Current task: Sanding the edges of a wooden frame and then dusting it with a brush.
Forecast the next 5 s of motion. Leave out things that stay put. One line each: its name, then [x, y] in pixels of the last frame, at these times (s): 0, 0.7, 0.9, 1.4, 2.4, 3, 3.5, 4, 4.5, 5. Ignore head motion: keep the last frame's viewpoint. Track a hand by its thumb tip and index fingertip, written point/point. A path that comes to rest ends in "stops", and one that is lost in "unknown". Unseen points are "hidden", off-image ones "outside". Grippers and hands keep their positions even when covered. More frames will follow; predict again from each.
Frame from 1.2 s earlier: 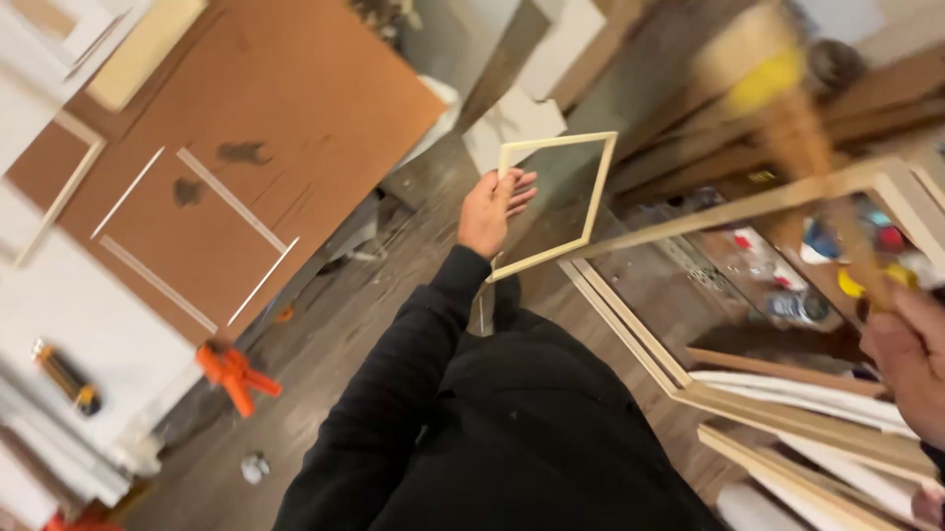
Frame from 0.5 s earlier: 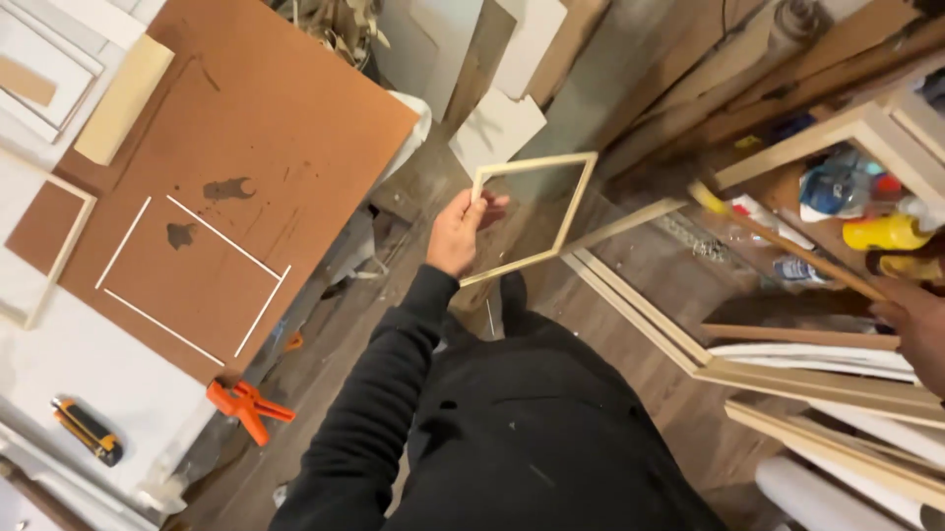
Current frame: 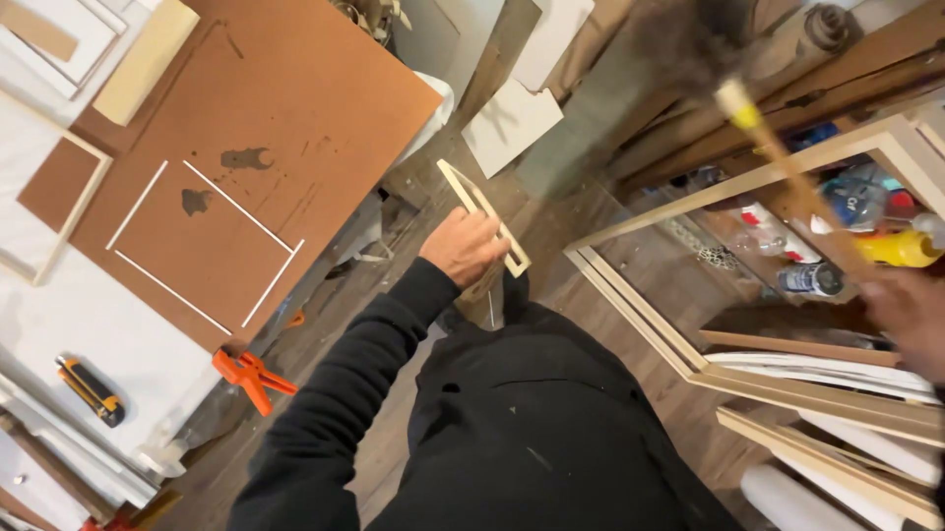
small light wooden frame: [483, 229] [486, 242] [480, 232] [509, 187] [498, 213] [497, 202] [488, 198] [502, 207] [512, 206] [505, 214]
feather duster with wooden handle: [746, 117] [901, 212] [863, 114] [568, 296] [599, 195] [602, 167] [565, 265] [755, 106] [608, 302] [614, 301]
left hand: [499, 252]/[501, 245] [460, 260]/[463, 238] [465, 236]/[467, 231] [475, 208]/[486, 210] [456, 215]/[463, 229] [448, 215]/[457, 229] [438, 215]/[450, 227] [434, 222]/[446, 236] [454, 232]/[465, 243] [457, 237]/[466, 249]
right hand: [869, 318]/[865, 310] [792, 300]/[763, 293] [850, 241]/[827, 246] [669, 322]/[644, 294] [691, 241]/[686, 238] [689, 235]/[677, 210] [680, 270]/[660, 249] [750, 214]/[751, 206] [644, 345]/[647, 348] [645, 345]/[652, 352]

